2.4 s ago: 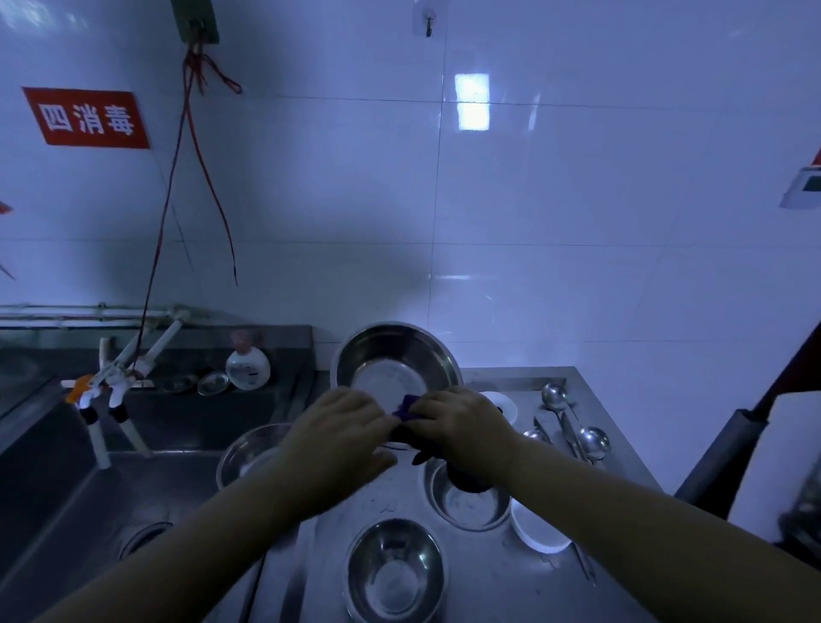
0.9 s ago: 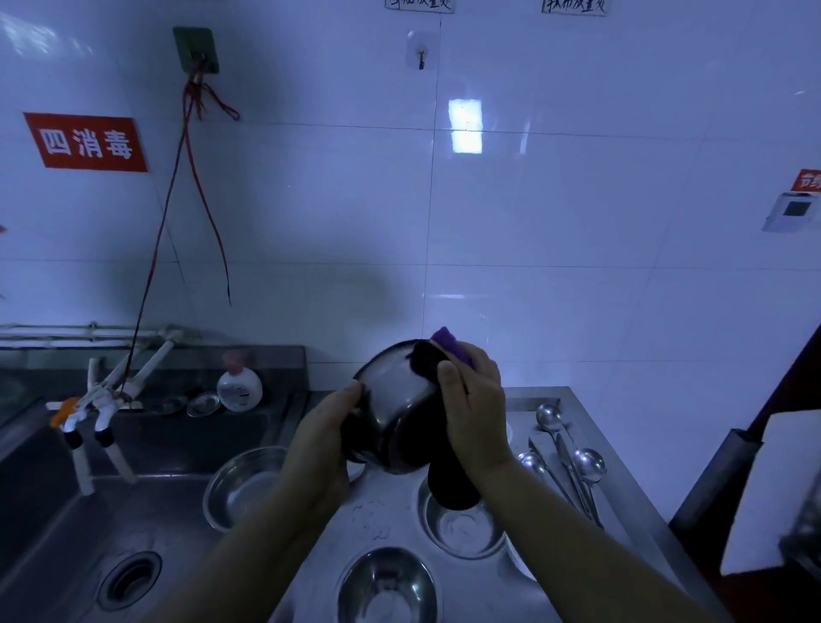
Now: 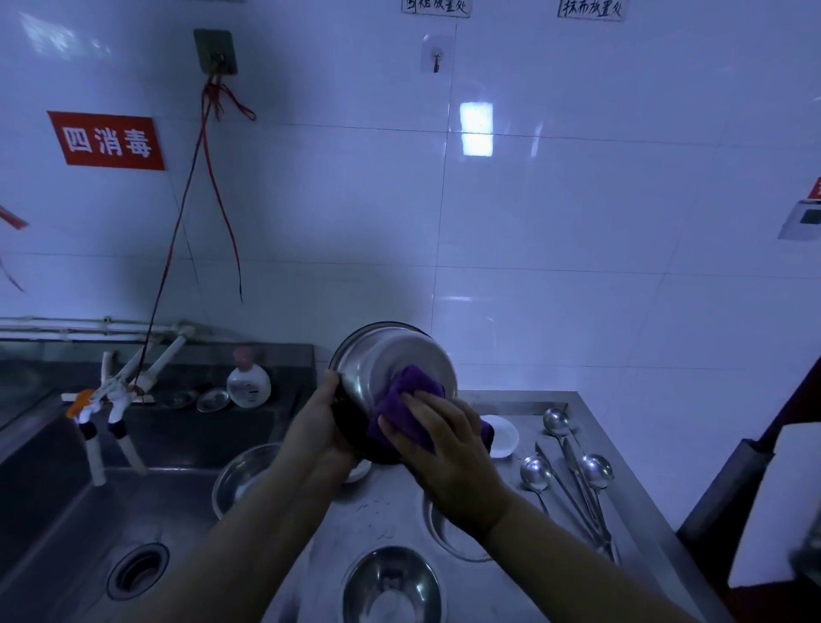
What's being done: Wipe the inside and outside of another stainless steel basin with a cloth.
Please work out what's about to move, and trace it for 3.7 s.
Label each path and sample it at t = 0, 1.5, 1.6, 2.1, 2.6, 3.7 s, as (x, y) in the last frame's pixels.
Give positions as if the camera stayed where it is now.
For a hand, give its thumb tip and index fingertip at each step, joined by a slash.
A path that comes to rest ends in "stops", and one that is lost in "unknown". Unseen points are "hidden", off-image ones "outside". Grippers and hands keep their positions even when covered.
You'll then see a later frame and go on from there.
purple cloth: (408, 401) (419, 390) (429, 395) (459, 389) (468, 412) (489, 410)
stainless steel basin: (393, 385) (405, 354) (405, 357) (389, 368) (389, 378) (424, 400)
left hand: (340, 368)/(379, 377) (368, 368)/(402, 365) (368, 370)/(403, 370) (349, 360)/(376, 364) (323, 342)/(354, 362) (380, 350)/(402, 372)
right hand: (395, 440)/(388, 407) (406, 422)/(399, 398) (413, 424)/(407, 407) (462, 388)/(447, 403) (475, 387)/(457, 396) (491, 367)/(465, 348)

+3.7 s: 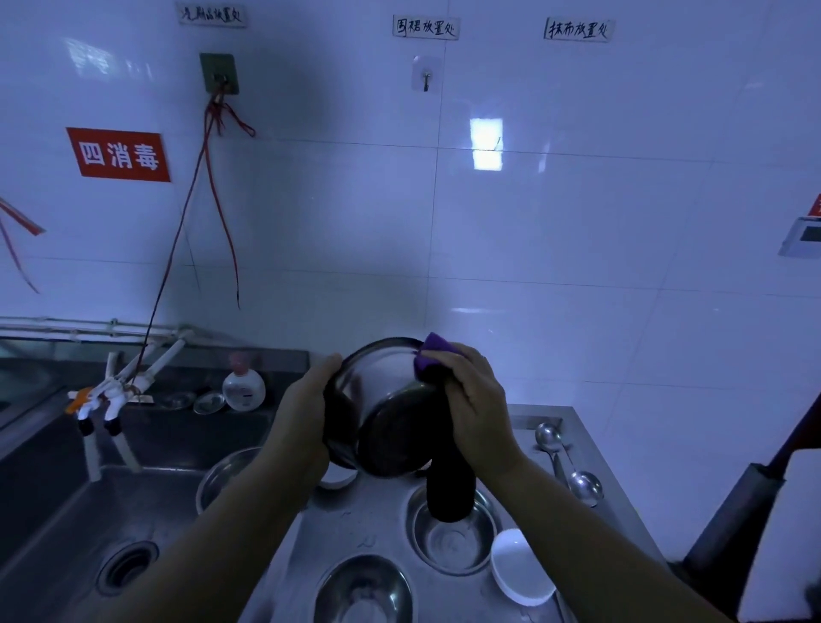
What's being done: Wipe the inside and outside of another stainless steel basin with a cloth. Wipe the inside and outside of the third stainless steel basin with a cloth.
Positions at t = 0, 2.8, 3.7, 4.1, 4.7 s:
purple cloth: (444, 417) (370, 517) (391, 523) (426, 551) (449, 478)
stainless steel basin: (387, 406) (239, 468) (246, 480) stops
stainless steel basin: (364, 597) (364, 597) (364, 597) (361, 612) (386, 464)
left hand: (340, 355)/(360, 377) (247, 562)/(232, 533) (299, 562)/(295, 563) (324, 620)/outside (342, 471)/(365, 449)
right hand: (448, 375)/(424, 356) (380, 489)/(359, 470) (400, 486)/(381, 470) (432, 513)/(410, 493) (453, 464)/(450, 440)

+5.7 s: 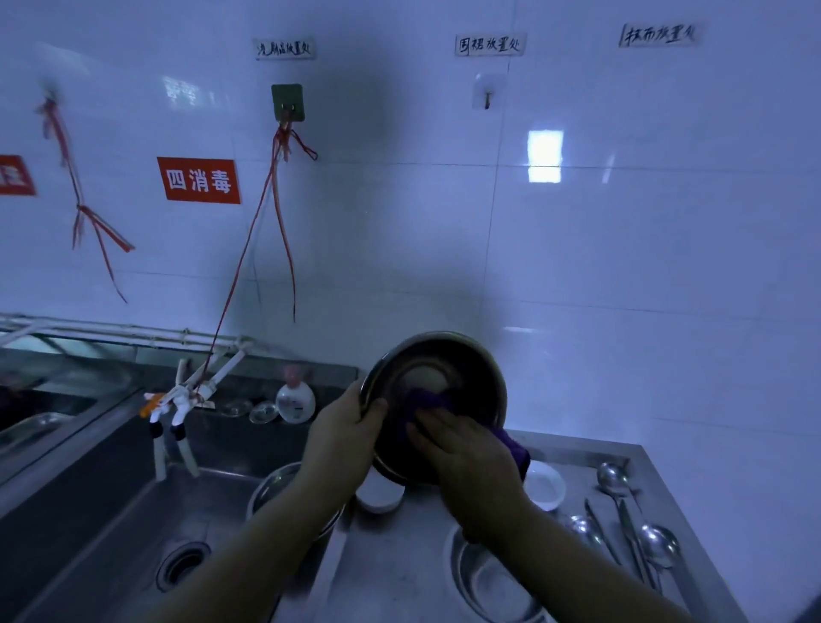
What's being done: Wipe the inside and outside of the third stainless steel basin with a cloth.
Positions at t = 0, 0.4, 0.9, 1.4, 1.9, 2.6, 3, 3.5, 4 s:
purple cloth: (436, 414) (489, 396) (412, 419) (421, 414) (433, 423) (433, 421) (408, 414) (414, 411) (432, 429)
stainless steel basin: (434, 405) (423, 398) (436, 392) (433, 380) (422, 402) (420, 402) (418, 380) (419, 375) (415, 412)
left hand: (380, 401)/(392, 397) (371, 408)/(390, 385) (374, 404)/(391, 392) (386, 416)/(391, 409) (360, 397)/(372, 395) (368, 396)/(383, 386) (359, 426)/(373, 404) (379, 417)/(378, 398) (351, 404)/(361, 408)
right hand: (435, 475)/(415, 434) (443, 412)/(430, 377) (396, 464)/(386, 424) (397, 439)/(397, 412) (426, 443)/(412, 438) (425, 444)/(410, 438) (391, 445)/(381, 421) (392, 439)/(389, 419) (421, 453)/(408, 449)

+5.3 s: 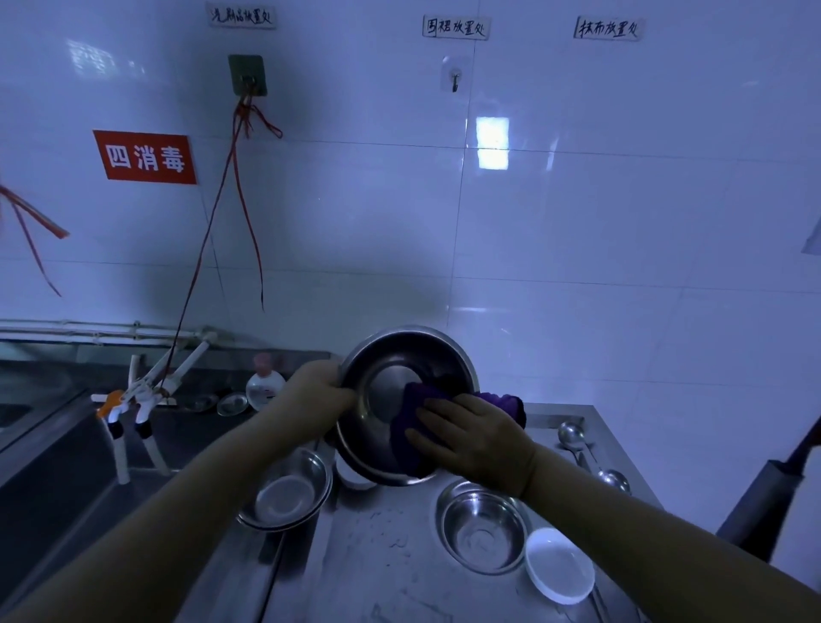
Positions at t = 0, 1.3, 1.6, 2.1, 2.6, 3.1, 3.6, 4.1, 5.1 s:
purple cloth: (430, 411) (466, 409) (432, 366) (442, 369) (451, 378) (426, 365) (455, 369) (424, 369) (462, 398)
stainless steel basin: (405, 405) (420, 404) (408, 395) (411, 390) (408, 375) (405, 383) (415, 391) (417, 370) (408, 362)
left hand: (345, 400)/(358, 398) (388, 409)/(402, 404) (360, 356)/(410, 380) (377, 353)/(399, 367) (348, 365)/(396, 380) (360, 361)/(397, 377) (365, 355)/(398, 370) (376, 354)/(420, 366) (372, 350)/(408, 358)
right hand: (427, 430)/(416, 430) (449, 370)/(461, 338) (403, 407)/(409, 367) (440, 343)/(432, 328) (430, 401)/(431, 367) (403, 397)/(399, 363) (460, 362)/(445, 339) (402, 415)/(389, 385) (444, 404)/(462, 366)

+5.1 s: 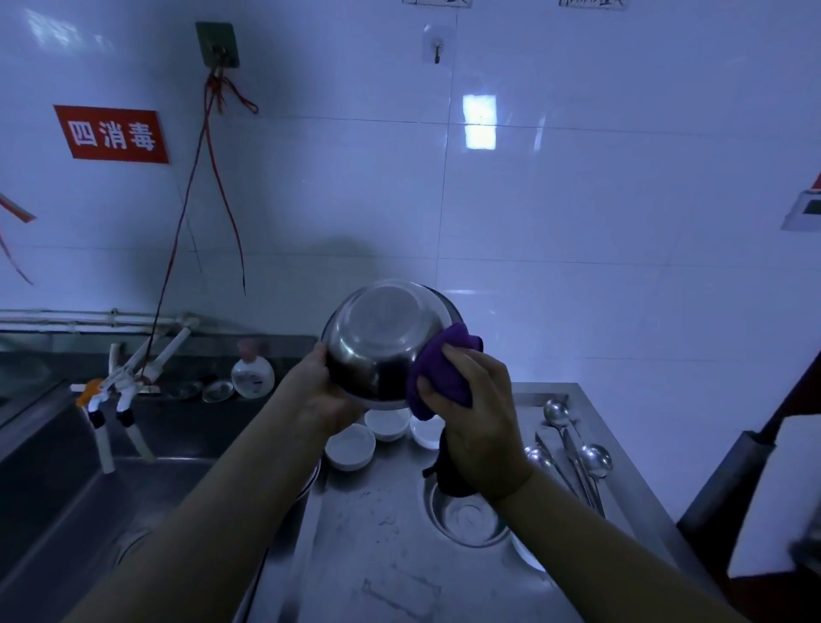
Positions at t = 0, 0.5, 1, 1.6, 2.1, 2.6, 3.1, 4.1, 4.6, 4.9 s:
purple cloth: (443, 375) (449, 387) (432, 355) (470, 405) (478, 447) (496, 400) (467, 410) (423, 489) (395, 498) (387, 497)
stainless steel basin: (390, 342) (376, 350) (404, 400) (409, 372) (391, 401) (427, 350) (406, 378) (250, 454) (269, 469) (269, 469)
left hand: (353, 329)/(390, 337) (330, 328)/(354, 333) (362, 331)/(397, 358) (363, 320)/(389, 350) (418, 372)/(369, 389) (399, 373)/(358, 348) (351, 382)/(360, 385) (217, 463)/(224, 473) (233, 466)/(234, 481) unknown
right hand: (425, 382)/(443, 343) (450, 380)/(436, 375) (436, 364)/(418, 353) (473, 336)/(462, 329) (408, 408)/(411, 377) (411, 388)/(425, 389) (422, 419)/(422, 422) (420, 456)/(402, 440) (394, 467)/(381, 454) (387, 466)/(374, 454)

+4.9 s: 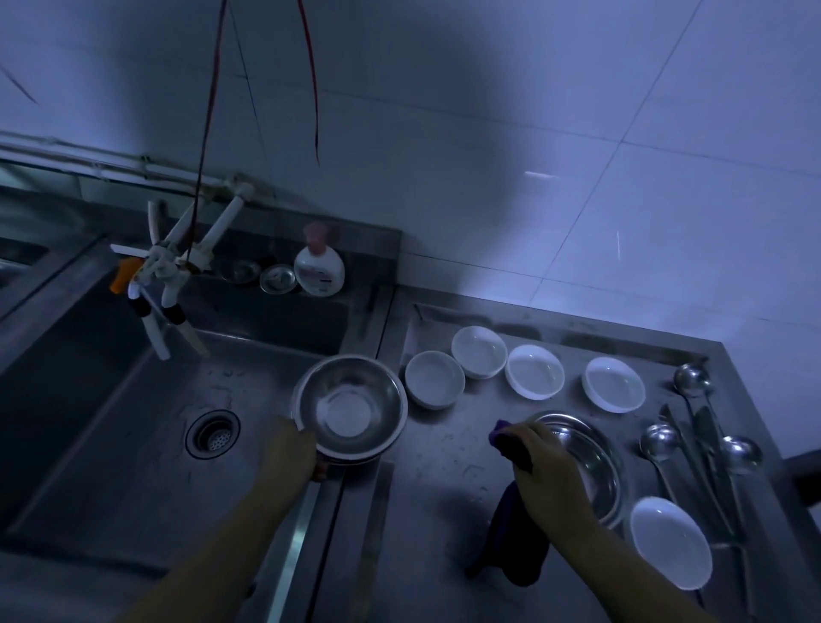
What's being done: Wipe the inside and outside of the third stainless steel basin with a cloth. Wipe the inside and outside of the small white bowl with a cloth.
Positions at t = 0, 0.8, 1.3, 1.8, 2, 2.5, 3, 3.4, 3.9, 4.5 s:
purple cloth: (516, 507) (536, 525) (587, 534) (629, 514) (675, 533) (816, 533) (814, 582) (778, 613) outside outside
small white bowl: (435, 379) (435, 379) (435, 385) (516, 419) (563, 430) (607, 446) (593, 409) (615, 423) (634, 385) (665, 359)
right hand: (514, 458)/(501, 443) (540, 460)/(532, 449) (592, 489)/(583, 469) (617, 445)/(622, 428) (655, 454)/(689, 440) (774, 470)/outside outside/(714, 579) outside/(703, 585) outside/(728, 552) (737, 562)/(746, 527)

